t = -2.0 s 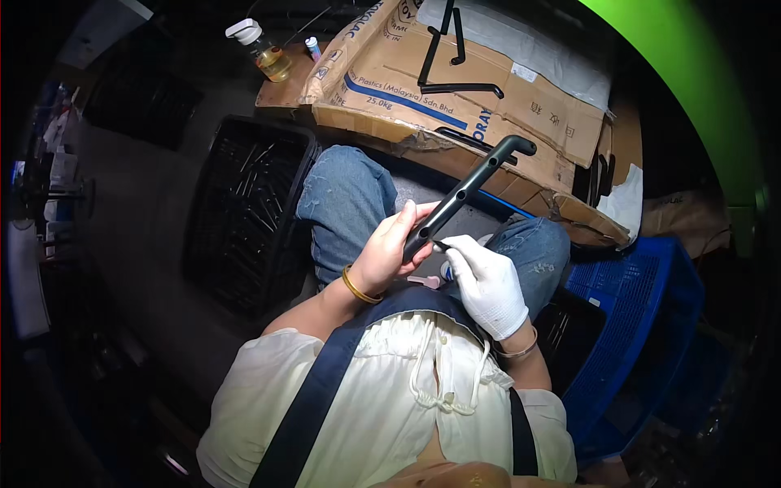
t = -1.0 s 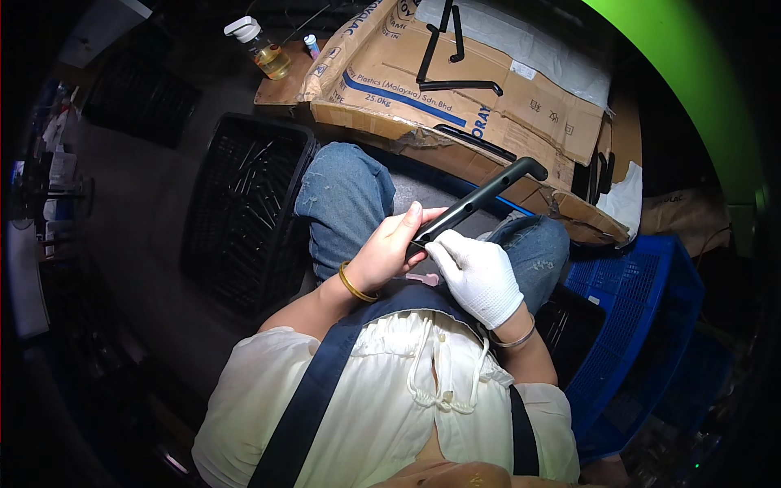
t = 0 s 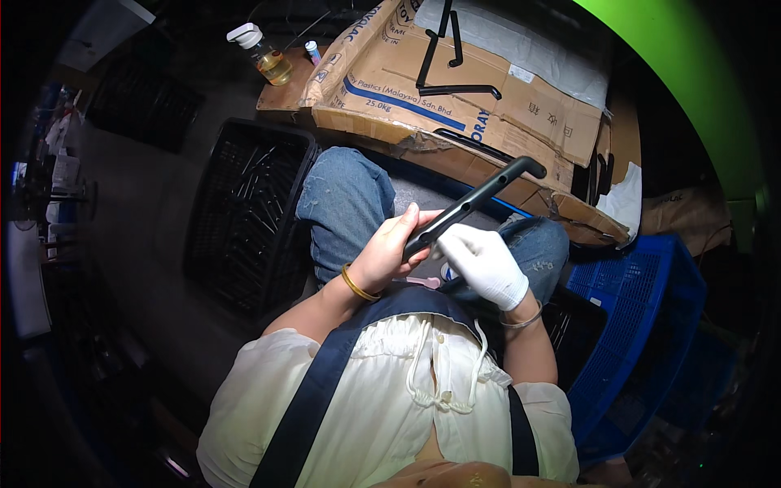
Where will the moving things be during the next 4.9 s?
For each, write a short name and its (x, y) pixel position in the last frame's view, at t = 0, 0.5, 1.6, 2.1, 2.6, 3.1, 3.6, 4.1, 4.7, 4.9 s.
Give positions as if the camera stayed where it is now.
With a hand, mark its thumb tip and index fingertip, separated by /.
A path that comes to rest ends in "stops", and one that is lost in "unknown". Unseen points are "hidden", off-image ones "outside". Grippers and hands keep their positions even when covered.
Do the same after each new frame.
black plastic handle with bent ends: (467, 204) (473, 188) (464, 174) (456, 169) (462, 173) (470, 223) (404, 251) (411, 247) (407, 251) (398, 249)
small black trimming knife: (450, 229) (478, 209) (445, 234) (443, 232) (443, 233) (542, 187) (458, 222) (453, 226) hidden hidden
left hand: (415, 204)/(448, 219) (445, 238)/(443, 215) (441, 232)/(442, 205) (434, 231)/(438, 213) (437, 233)/(438, 211) (434, 255)/(431, 227) (434, 219)/(444, 211) (446, 229)/(451, 223) (443, 235)/(447, 229) (436, 227)/(443, 222)
right hand: (442, 242)/(435, 241) (462, 208)/(454, 212) (448, 241)/(452, 247) (446, 238)/(448, 246) (441, 242)/(446, 249) (515, 189)/(519, 181) (463, 230)/(458, 225) (460, 238)/(459, 230) (464, 233)/(465, 235) (497, 218)/(495, 213)

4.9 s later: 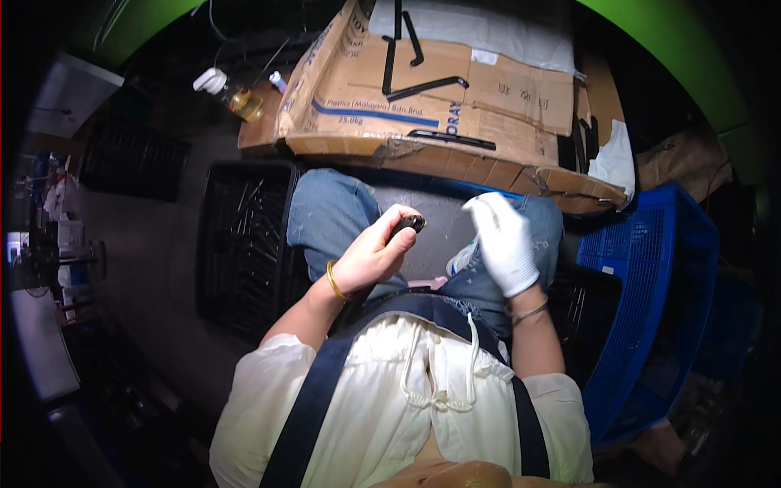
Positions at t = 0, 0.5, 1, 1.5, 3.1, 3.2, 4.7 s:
black plastic handle with bent ends: (381, 259) (420, 254) (401, 226) (399, 222) (383, 249) (383, 248) hidden
small black trimming knife: hidden hidden (409, 242) (408, 244) hidden hidden (584, 302)
left hand: (414, 230)/(421, 224) (409, 224)/(433, 212) (401, 247)/(404, 242) (406, 250)/(403, 242) (341, 170)/(363, 199) (340, 170)/(363, 199) (430, 151)/(435, 142)
right hand: (473, 210)/(471, 204) (424, 230)/(420, 210) (415, 253)/(413, 249) (416, 256)/(412, 255) (396, 293)/(411, 281) (397, 293)/(412, 281) (572, 308)/(567, 311)

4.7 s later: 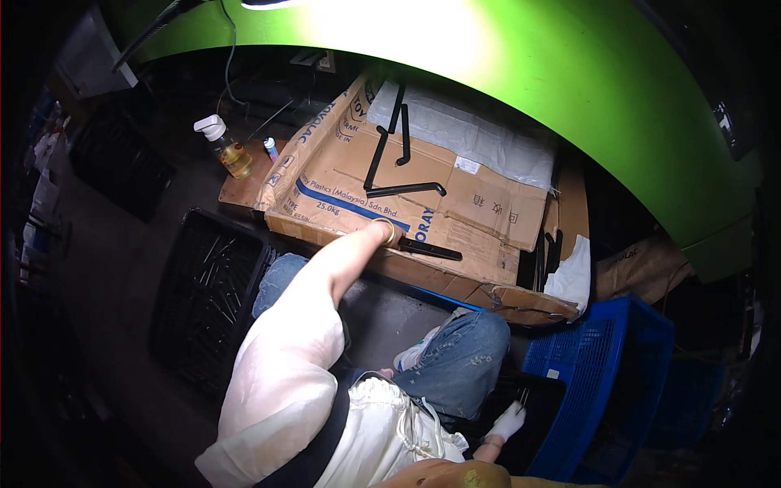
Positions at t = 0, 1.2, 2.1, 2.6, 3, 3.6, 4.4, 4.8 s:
black plastic handle with bent ends: (427, 249) (400, 278) (426, 325) (423, 327) (425, 326) (422, 328) (418, 312) (388, 301)
small black trimming knife: (525, 398) hidden (381, 355) (379, 355) (379, 356) (378, 356) (440, 312) (418, 329)
left hand: (392, 248)/(399, 239) (384, 340)/(394, 310) (367, 328)/(401, 328) (368, 329)/(399, 333) (367, 329)/(397, 332) (367, 328)/(397, 334) (390, 356)/(392, 331) (374, 340)/(384, 313)
right hand: (512, 403)/(507, 405) (419, 319)/(413, 309) (388, 367)/(389, 365) (388, 371)/(387, 363) (386, 367)/(385, 364) (385, 368)/(385, 366) (418, 309)/(419, 316) (412, 339)/(402, 332)

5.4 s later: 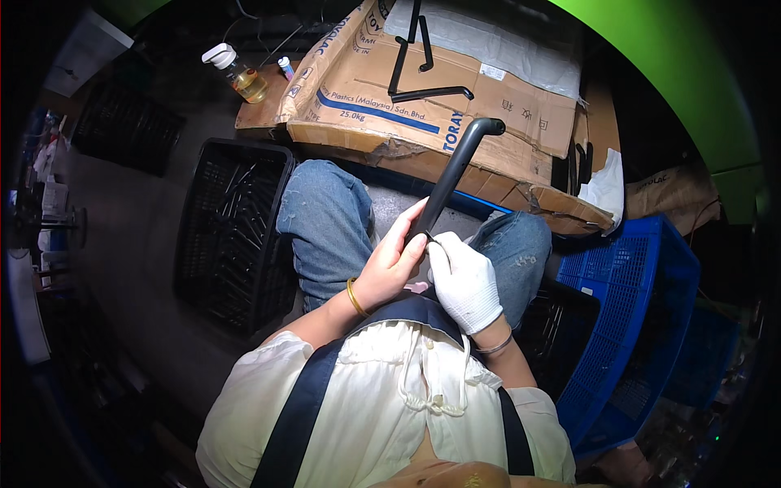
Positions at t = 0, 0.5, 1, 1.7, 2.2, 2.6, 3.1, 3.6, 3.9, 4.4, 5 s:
black plastic handle with bent ends: (444, 189) (437, 184) (441, 184) (447, 221) (392, 257) (386, 266) (390, 265) (387, 267) (378, 256) (405, 240) (402, 225)
small black trimming knife: (431, 239) (425, 235) (426, 239) (432, 224) (436, 213) (430, 238) (425, 240) (442, 232) (453, 227) (432, 247) (400, 252)
left hand: (424, 241)/(427, 203) (419, 238)/(419, 202) (421, 237)/(419, 205) (410, 236)/(430, 243) (416, 238)/(425, 226) (409, 229)/(423, 223) (418, 241)/(430, 231) (414, 248)/(422, 238) (414, 230)/(420, 219) (400, 238)/(414, 241) (396, 253)/(395, 248)
right hand: (434, 247)/(435, 248) (423, 245)/(426, 248) (426, 250)/(429, 251) (516, 195)/(518, 178) (430, 224)/(427, 218) (439, 246)/(432, 247) (434, 255)/(431, 255) (454, 236)/(453, 237) (437, 228)/(439, 220) (418, 244)/(418, 227) (406, 265)/(401, 260)

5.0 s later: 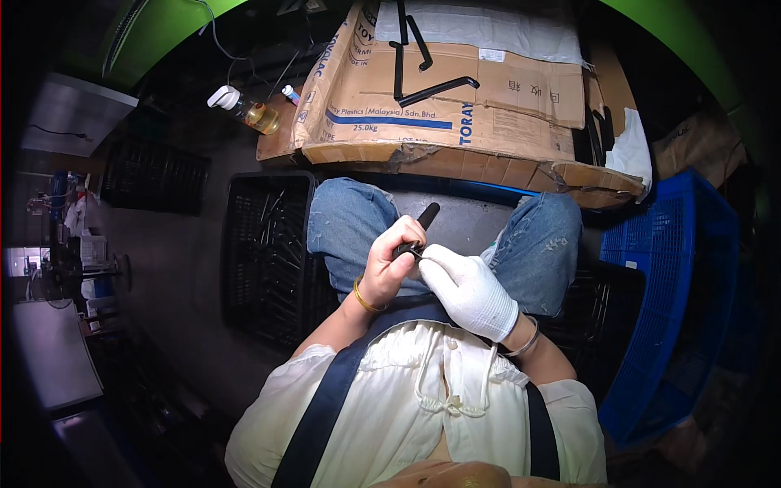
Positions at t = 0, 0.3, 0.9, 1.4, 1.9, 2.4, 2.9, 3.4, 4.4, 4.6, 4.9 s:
black plastic handle with bent ends: (417, 229) (415, 228) (401, 225) (403, 239) (401, 253) (366, 198) (298, 236) hidden hidden hidden hidden
black plastic handle with bent ends: hidden hidden hidden hidden hidden hidden hidden hidden (395, 88) (379, 66) (394, 156)
small black trimming knife: (417, 256) (419, 256) (481, 214) (442, 220) (444, 242) (446, 260) (469, 244) (562, 228) (556, 219) (558, 223) (531, 219)
left hand: (413, 258)/(416, 253) (416, 261)/(415, 253) (389, 275)/(396, 270) (363, 230)/(394, 243) (349, 172)/(380, 180) (343, 195)/(369, 195) (304, 250)/(296, 251) (414, 125)/(413, 123) (403, 89)/(395, 86) (378, 66)/(372, 65) (330, 110)/(352, 107)
right hand: (425, 268)/(421, 264) (425, 268)/(420, 268) (475, 233)/(469, 248) (422, 230)/(427, 230) (425, 304)/(436, 294) (429, 264)/(433, 266) (456, 247)/(458, 243) (558, 233)/(548, 228) (553, 224)/(541, 222) (548, 223)/(538, 222) (465, 195)/(449, 194)

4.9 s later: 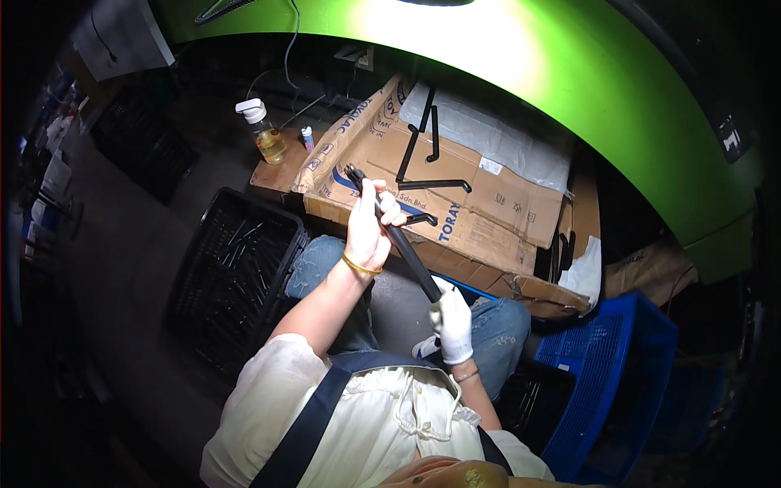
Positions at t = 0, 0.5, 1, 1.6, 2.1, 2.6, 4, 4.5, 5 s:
black plastic handle with bent ends: (400, 240) (428, 252) (421, 241) (453, 283) (449, 281) (439, 267) stops
small black trimming knife: (490, 319) (452, 306) (441, 311) (420, 317) (424, 318) (420, 326) (414, 323) stops
left hand: (364, 180)/(383, 186) (430, 284)/(439, 266) (414, 284)/(416, 258) (411, 290)/(435, 287) (406, 283)/(433, 283) (401, 286)/(425, 275) stops
right hand: (446, 289)/(430, 285) (443, 300)/(422, 318) (443, 313)/(425, 313) (427, 324)/(429, 323) (428, 325)/(428, 324) (417, 327)/(418, 326) (410, 327)/(411, 322) (409, 326)/(412, 323) (410, 330)/(411, 315)

